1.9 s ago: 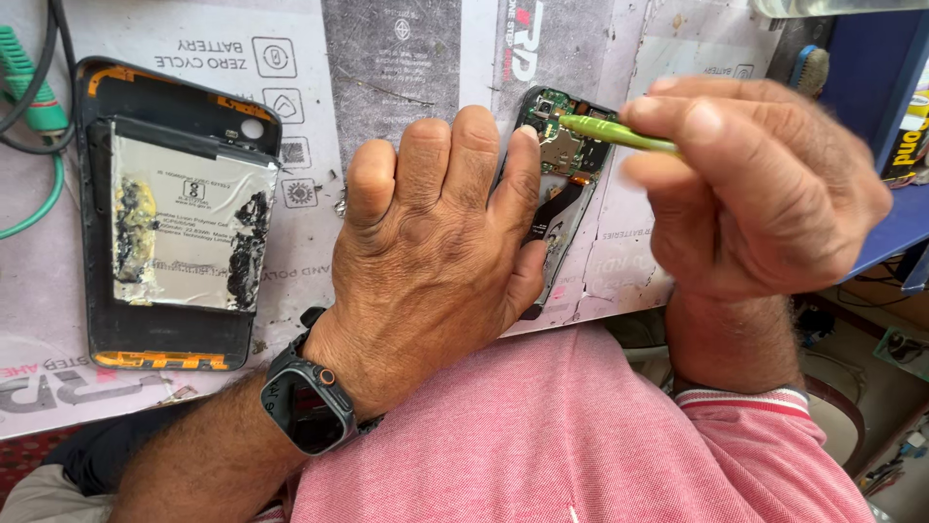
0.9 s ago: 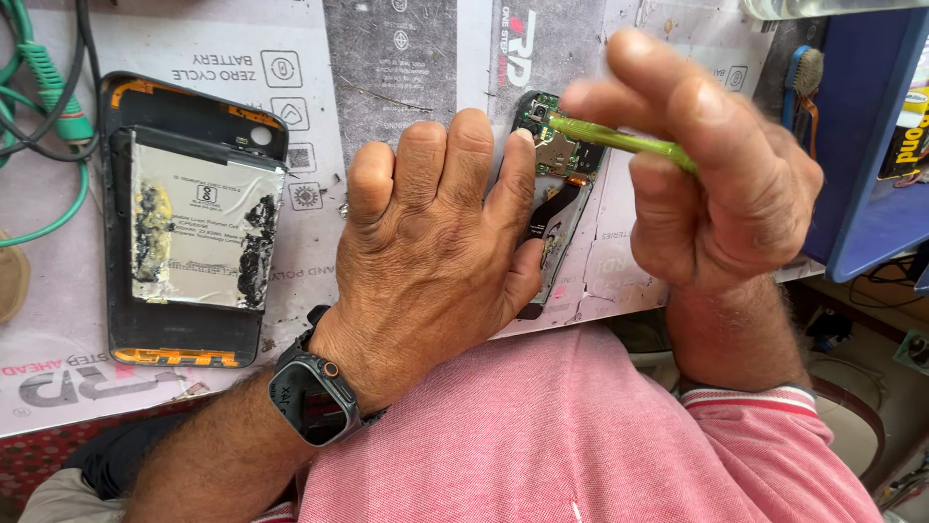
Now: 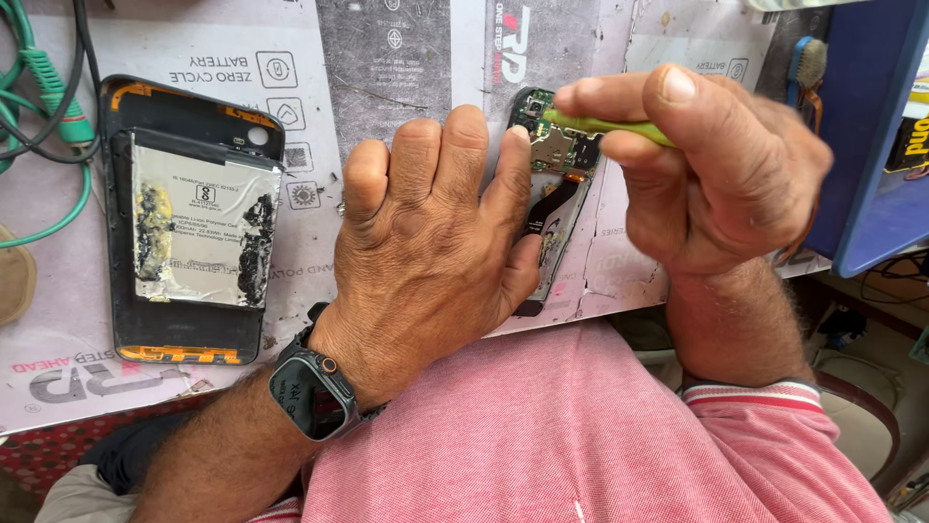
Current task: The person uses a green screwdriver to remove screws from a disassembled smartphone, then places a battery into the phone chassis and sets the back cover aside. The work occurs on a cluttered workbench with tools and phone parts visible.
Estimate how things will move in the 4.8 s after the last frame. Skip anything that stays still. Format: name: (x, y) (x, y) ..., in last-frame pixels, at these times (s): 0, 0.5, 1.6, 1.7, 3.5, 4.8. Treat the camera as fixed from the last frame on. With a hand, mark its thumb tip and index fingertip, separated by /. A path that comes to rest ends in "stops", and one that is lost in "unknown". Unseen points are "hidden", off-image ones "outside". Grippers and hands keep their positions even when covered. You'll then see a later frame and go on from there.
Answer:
green precision screwdriver: (610, 126) (624, 117) (634, 124) (634, 134) hidden (687, 423)
open smartphone chassis: (549, 200) (545, 197) (541, 196) (540, 196) (516, 252) (527, 207)
left hand: (525, 225)/(511, 127) (525, 228)/(510, 126) (524, 229)/(510, 123) (526, 229)/(510, 124) (485, 390)/(492, 346) (480, 415)/(467, 381)
right hand: (606, 152)/(663, 78) (606, 157)/(662, 81) (610, 151)/(651, 79) (616, 152)/(660, 79) (576, 184)/(605, 131) (663, 105)/(678, 94)

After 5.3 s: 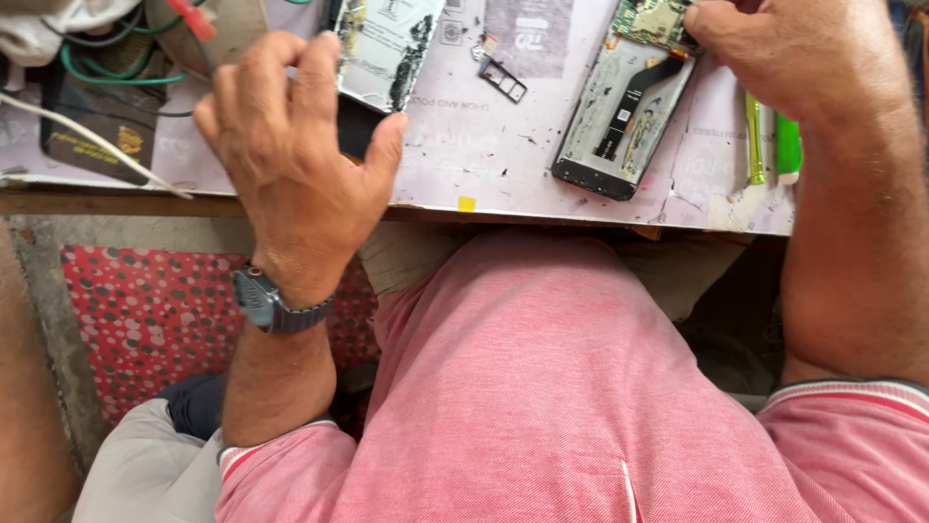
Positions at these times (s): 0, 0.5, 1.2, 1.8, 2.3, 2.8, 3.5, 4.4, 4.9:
open smartphone chassis: (627, 87) (614, 133) (614, 133) (614, 133) (614, 133) (614, 133) (614, 133) (625, 141) (635, 124)
Tecno phone battery: (388, 44) (388, 44) (388, 44) (388, 44) (396, 48) (368, 52) (587, 105) (617, 129) (629, 138)
black phone back cover: (370, 73) (370, 73) (373, 77) (378, 62) (378, 64) (397, 57) stops
left hand: (398, 127)/(331, 51) (376, 124)/(335, 62) (402, 105)/(342, 37) (402, 99)/(326, 21) (407, 94)/(320, 9) (398, 86)/outside (556, 108)/(638, 102) (569, 212)/(575, 153) (585, 210)/(586, 148)
right hand: (697, 10)/(719, 25) (733, 55)/(731, 58) (654, 160)/(681, 155) (475, 59)/(484, 16) (430, 27)/(452, 34) (430, 10)/(450, 25) (712, 113)/(680, 98) unknown

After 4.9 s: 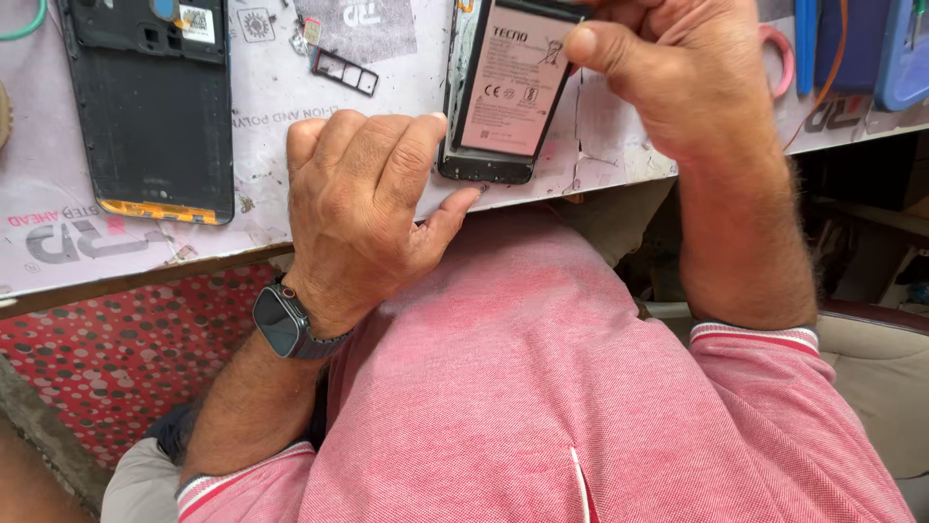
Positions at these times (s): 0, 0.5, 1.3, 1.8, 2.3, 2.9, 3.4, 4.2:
open smartphone chassis: (501, 73) (504, 50) (501, 41) (506, 44) (515, 46) (543, 19) (551, 2) (522, 23)
Tecno phone battery: (515, 80) (505, 78) (500, 75) (506, 65) (511, 82) (528, 78) (550, 59) (532, 80)
left hand: (469, 190)/(439, 124) (475, 186)/(468, 127) (480, 191)/(471, 130) (480, 177)/(468, 128) (480, 181)/(471, 133) (507, 128)/outside (526, 104)/(513, 36) outside
right hand: (573, 41)/(580, 16) (541, 49)/(552, 12) (530, 58)/(542, 5) unknown

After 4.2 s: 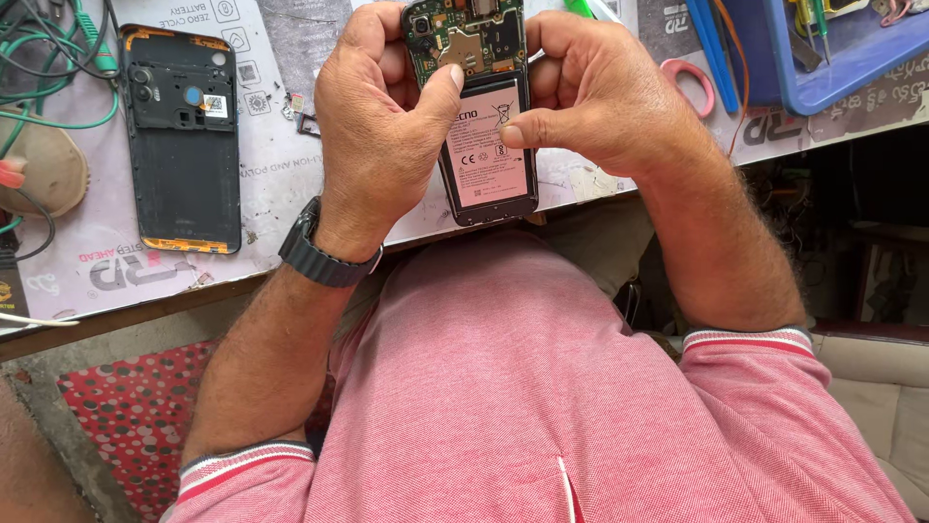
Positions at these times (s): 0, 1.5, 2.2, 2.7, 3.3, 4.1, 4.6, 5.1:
open smartphone chassis: (476, 102) (505, 98) (497, 69) stops
Tecno phone battery: (486, 142) (520, 118) (503, 110) stops
black phone back cover: (181, 141) (181, 141) (181, 141) (181, 141) (241, 156) (253, 143) (257, 137) (262, 140)
black plastic motherboard cover: (180, 96) (180, 96) (180, 96) (180, 96) (180, 96) (218, 98) (240, 84) (225, 117)
left hand: (451, 68)/(434, 30) (363, 247)/(343, 251) (356, 212)/(338, 247) (352, 216)/(335, 241) (263, 224)/(185, 210) (291, 203)/(153, 180) (290, 205)/(153, 175) (297, 202)/(154, 175)
right hand: (503, 139)/(489, 64) (538, 104)/(559, 49) (552, 156)/(570, 125) (525, 124)/(566, 104) (282, 117)/(318, 80) (287, 100)/(300, 63) (308, 87)/(331, 44) (300, 122)/(258, 64)

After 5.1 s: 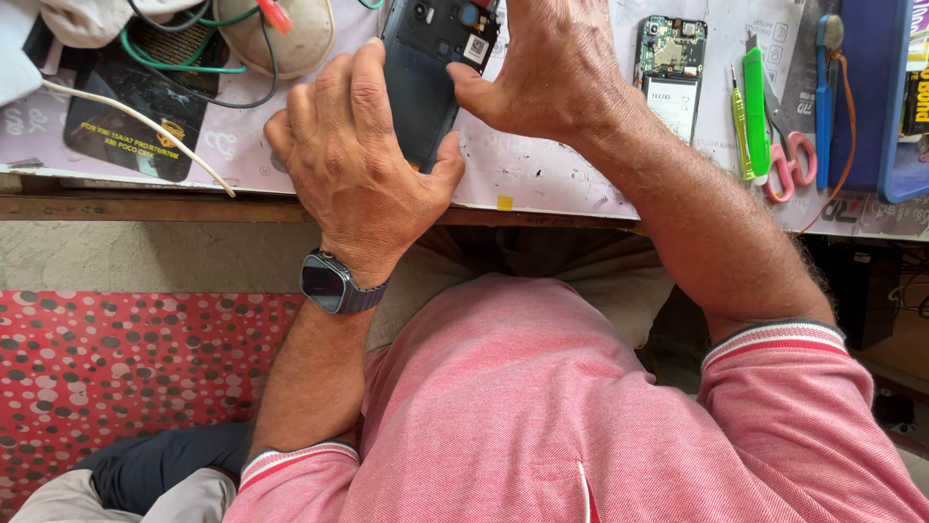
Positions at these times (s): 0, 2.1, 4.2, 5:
black phone back cover: (428, 73) (399, 83) (402, 79) (398, 91)
black plastic motherboard cover: (447, 29) (443, 39) (598, 28) hidden
left hand: (445, 138)/(370, 49) (398, 128)/(363, 68) (390, 120)/(355, 65) (423, 138)/(376, 64)

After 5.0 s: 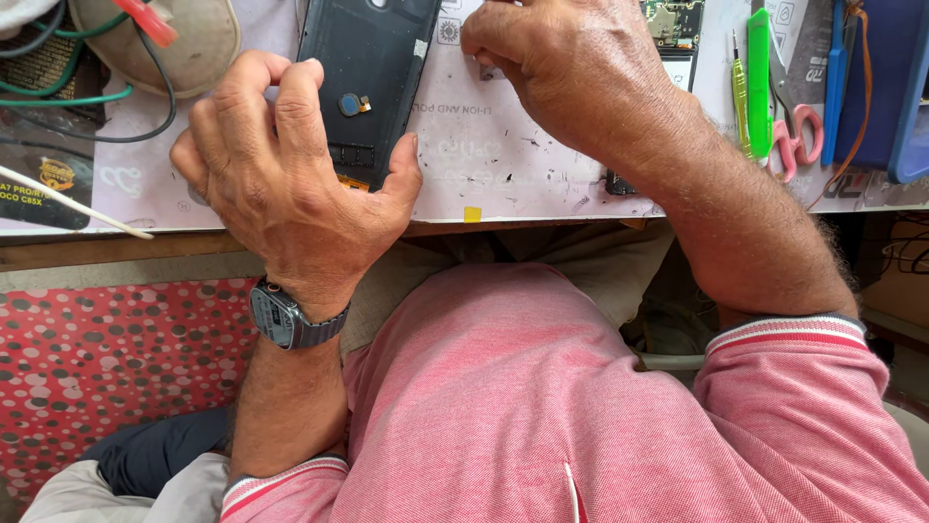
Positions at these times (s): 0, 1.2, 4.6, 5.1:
left hand: (383, 148)/(312, 74) (385, 146)/(304, 86) (377, 143)/(286, 53) (380, 142)/(281, 46)

